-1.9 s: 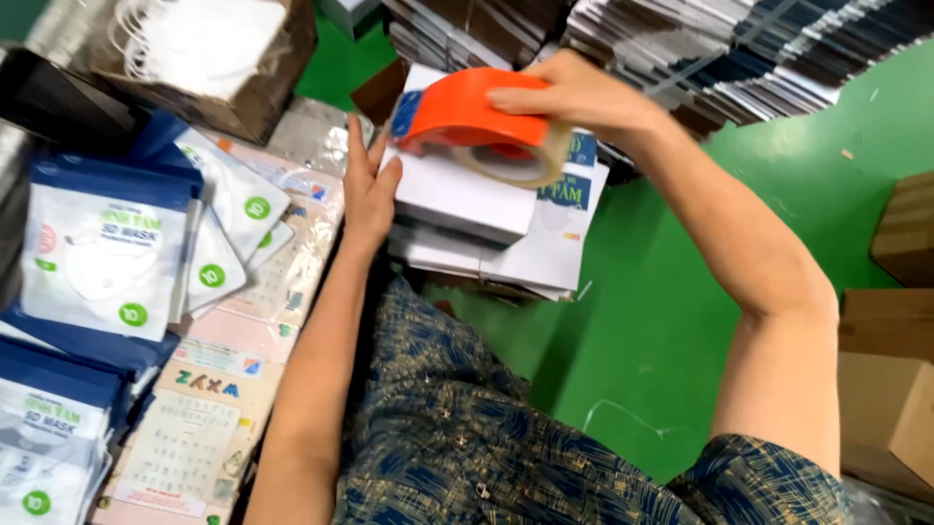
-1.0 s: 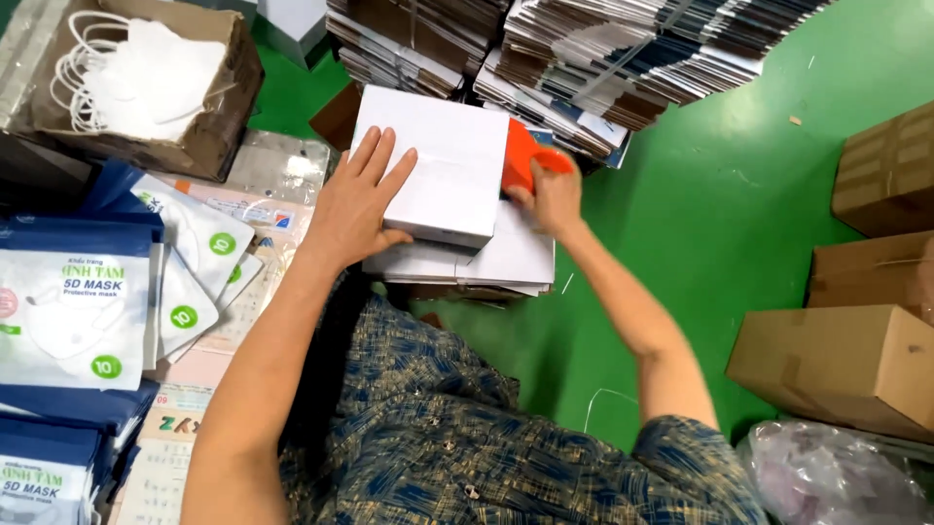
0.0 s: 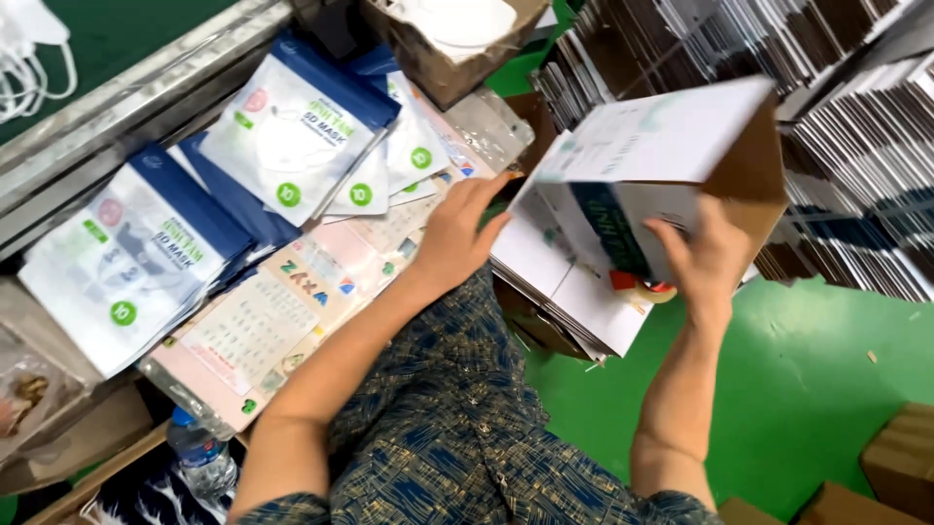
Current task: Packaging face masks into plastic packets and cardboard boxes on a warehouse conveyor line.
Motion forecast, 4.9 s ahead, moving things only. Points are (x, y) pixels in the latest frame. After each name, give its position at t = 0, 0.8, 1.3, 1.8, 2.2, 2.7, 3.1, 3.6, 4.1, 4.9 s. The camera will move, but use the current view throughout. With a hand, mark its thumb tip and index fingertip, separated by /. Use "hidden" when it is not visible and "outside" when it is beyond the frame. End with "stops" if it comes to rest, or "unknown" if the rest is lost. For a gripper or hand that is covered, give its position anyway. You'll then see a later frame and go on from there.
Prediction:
white cardboard Thank you box: (664, 182) (617, 194) stops
stack of white masks: hidden outside (261, 173) (433, 146) (297, 232) (333, 210) (258, 296) (307, 320) (333, 247) (324, 219)
single white mask: hidden hidden outside outside (188, 207) hidden hidden hidden hidden hidden
blue and white mask packet: (134, 260) (134, 260) (134, 260) (134, 260) (134, 260) (134, 260) (134, 260) (134, 260) (134, 260) (90, 262)
left hand: (507, 219)/(503, 176) (18, 39)/outside (262, 195)/(256, 148) (89, 17)/(89, 19) (262, 184)/(273, 171) (285, 318)/(279, 239) (272, 333)/(269, 313) (305, 342)/(282, 323) (196, 240)/(193, 232) (132, 199)/(135, 207)
right hand: (651, 214)/(688, 197) (499, 198)/(518, 164) (271, 174)/(263, 73) (453, 160)/(456, 139) (333, 216)/(324, 191) (356, 201)/(385, 150) (308, 287)/(335, 178) (320, 335)/(284, 277) (325, 289)/(319, 267) (323, 268)/(337, 220)

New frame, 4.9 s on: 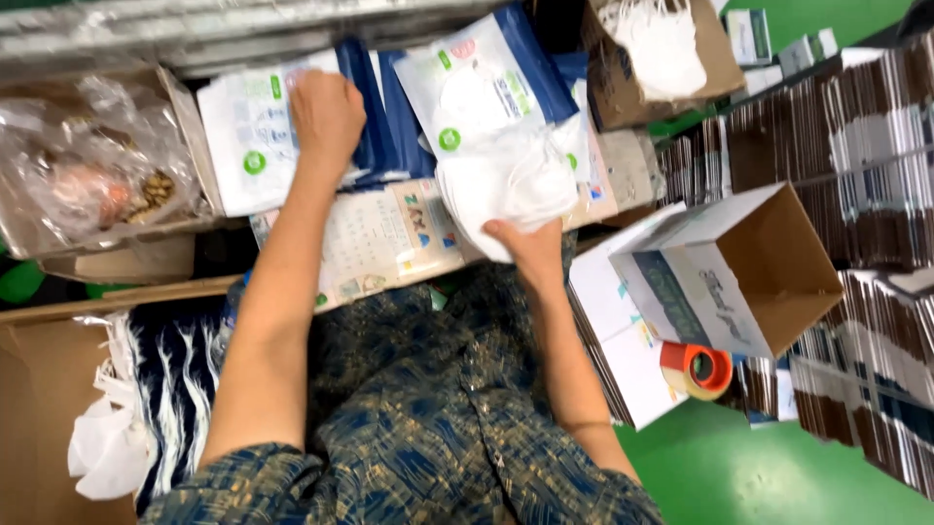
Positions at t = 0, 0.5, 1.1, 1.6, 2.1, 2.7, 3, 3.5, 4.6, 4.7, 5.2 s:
stack of white masks: (506, 187) (466, 199) (517, 223) hidden hidden hidden hidden hidden hidden hidden hidden
blue and white mask packet: (289, 128) (449, 157) (526, 256) (543, 260) (586, 266) (563, 142) (553, 128) hidden hidden hidden hidden
bunch of blue and white mask packets: (485, 85) (485, 85) (485, 85) (485, 85) (485, 85) (505, 148) (506, 135) (525, 136) (452, 235) (453, 238) (845, 320)
left hand: (353, 95)/(349, 102) (468, 196)/(448, 121) (508, 252)/(512, 213) (524, 252)/(529, 226) (538, 253)/(548, 239) (503, 120)/(483, 59) (516, 110)/(487, 79) (508, 150)/(509, 110) (434, 269)/(412, 207) (450, 282)/(432, 214) (703, 308)/(740, 246)
right hand: (485, 227)/(513, 194) (476, 211)/(500, 173) (524, 253)/(524, 234) (533, 269)/(527, 254) (553, 263)/(560, 259) (600, 97)/(626, 77) (531, 154)/(575, 150) (594, 168)/(610, 107) (547, 330)/(552, 185) (508, 311)/(537, 187) (743, 328)/(837, 333)

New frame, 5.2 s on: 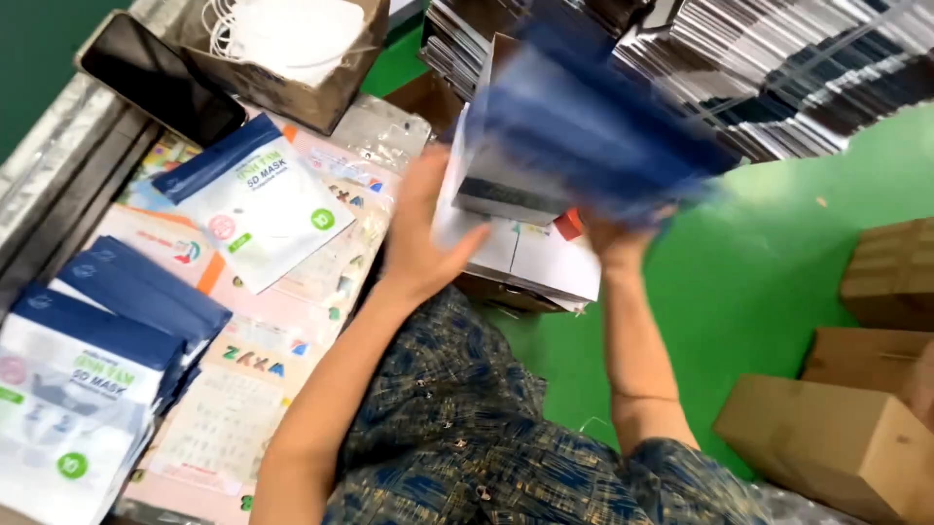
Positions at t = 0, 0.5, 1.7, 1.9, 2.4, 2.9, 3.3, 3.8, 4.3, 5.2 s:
white cardboard Thank you box: (518, 153) (533, 174) (536, 213) stops
bunch of blue and white mask packets: (591, 128) (555, 164) hidden hidden (528, 238) stops
blue and white mask packet: (255, 201) (255, 201) (270, 213) (267, 223) (246, 252) stops
stack of white masks: outside outside outside outside (230, 390) (243, 359) (272, 395) (258, 369) (304, 410) (267, 333)
blue and white mask packet: (80, 401) (80, 401) (80, 401) (80, 401) (80, 401) (80, 401) (80, 401) (80, 401) (80, 401) (86, 428)
left hand: (484, 230)/(454, 159) (513, 205)/(515, 202) outside outside (237, 389)/(154, 358) (329, 391)/(277, 347) (306, 408)/(244, 390) (307, 393)/(178, 409) (310, 416)/(257, 372) (112, 338)/(103, 344)
right hand: (532, 207)/(596, 145) (547, 175)/(542, 167) (283, 267)/(246, 231) (288, 260)/(256, 211) (241, 349)/(206, 298) (268, 328)/(268, 272) (300, 385)/(264, 318) (335, 373)/(298, 346) (286, 372)/(258, 327) (272, 344)/(265, 302)

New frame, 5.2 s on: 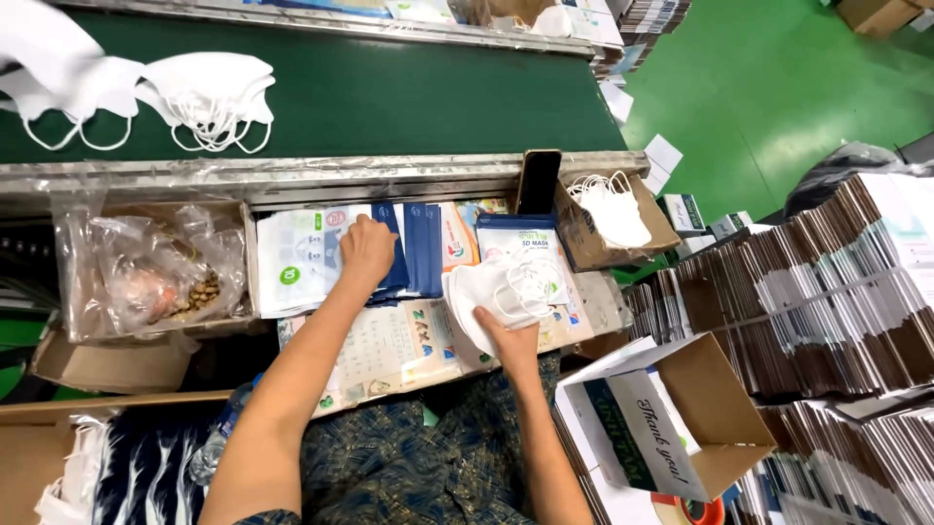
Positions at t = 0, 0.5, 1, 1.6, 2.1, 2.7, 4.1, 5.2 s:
stack of white masks: (499, 300) (486, 298) (493, 327) hidden hidden hidden hidden hidden
blue and white mask packet: (324, 258) (385, 267) (463, 305) (483, 332) (483, 340) (503, 249) (518, 245) (522, 249)
stack of white masks: (209, 93) (209, 93) (209, 93) (209, 93) (209, 93) (209, 93) (186, 78) (459, 293)
left hand: (385, 237)/(377, 235) (418, 271)/(419, 268) (514, 323)/(503, 280) (511, 342)/(510, 318) (506, 322)/(505, 314) (382, 149)/(369, 121) (230, 108)/(184, 62) (457, 323)/(444, 302)
right hand: (477, 312)/(492, 292) (471, 320)/(483, 293) (513, 338)/(507, 316) (508, 355)/(507, 343) (518, 328)/(527, 324) (534, 231)/(541, 203) (509, 268)/(523, 234) (483, 311)/(503, 291)

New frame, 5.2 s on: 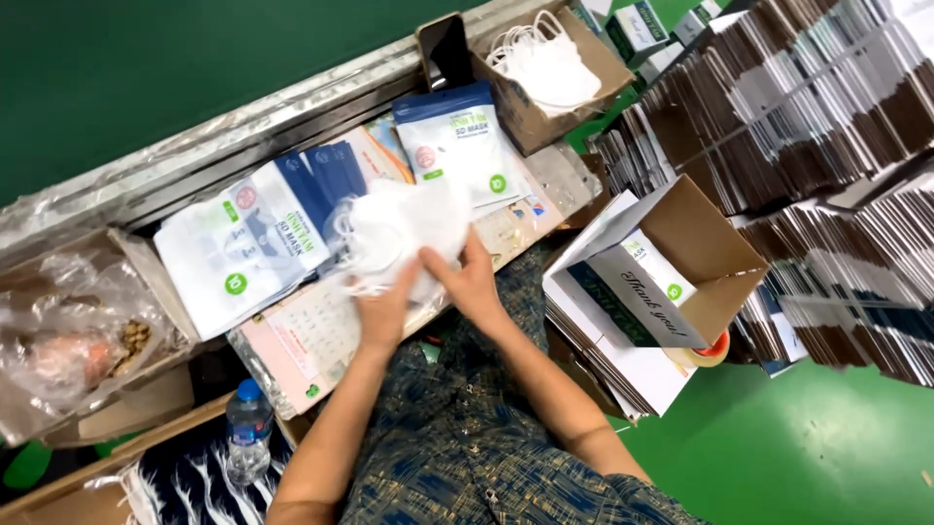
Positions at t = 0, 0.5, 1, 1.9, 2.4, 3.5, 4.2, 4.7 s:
stack of white masks: (401, 236) (390, 288) (412, 278) (400, 290) (426, 316) (446, 223) (444, 218) (426, 218)
single white mask: (549, 70) (565, 52) (585, 20) hidden hidden hidden hidden hidden
blue and white mask packet: (245, 245) (245, 245) (245, 245) (245, 245) (245, 245) (277, 229) (297, 215) (396, 260)
left hand: (415, 264)/(395, 243) (392, 313)/(362, 271) (407, 300)/(395, 263) (407, 302)/(379, 259) (402, 325)/(414, 304) (355, 208)/(336, 201) (366, 210)/(364, 214) (401, 219)/(376, 168)
right hand: (434, 247)/(449, 215) (574, 78)/(608, 36) (594, 45)/(613, 42) (418, 301)/(409, 253) (393, 306)/(388, 230) (427, 250)/(437, 225) (433, 244)/(440, 214) (424, 229)/(426, 204)

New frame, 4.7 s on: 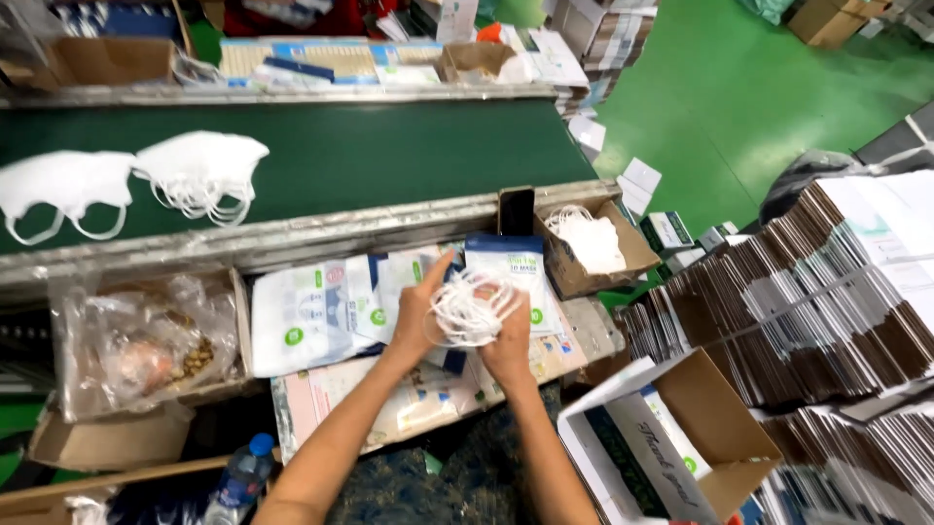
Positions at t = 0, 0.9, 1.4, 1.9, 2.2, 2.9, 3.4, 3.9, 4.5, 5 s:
blue and white mask packet: (445, 328) (470, 332) (477, 317) (486, 260) (482, 251) stops
stack of white masks: (201, 171) (201, 171) (201, 171) (191, 144) (219, 148) (524, 301) (464, 334) (446, 354) (556, 336) (491, 356)
blue and white mask packet: (397, 292) (397, 292) (397, 292) (397, 292) (397, 292) (397, 292) (397, 292) (397, 292) (395, 299) (380, 315)
left hand: (458, 298)/(451, 255) (493, 332)/(494, 310) (477, 296)/(481, 292) (276, 181)/(222, 109) (236, 165)/(226, 150) (431, 331)/(432, 310) (449, 365)/(442, 331) (454, 371)/(437, 314) (447, 321)/(436, 302) (428, 350)/(420, 349)
right hand: (471, 312)/(479, 292) (501, 340)/(498, 325) (505, 315)/(509, 301) (497, 270)/(516, 242) (494, 266)/(497, 253) (545, 308)/(557, 296) (480, 342)/(525, 290) (440, 366)/(446, 331) (523, 347)/(541, 334) (474, 382)/(494, 358)

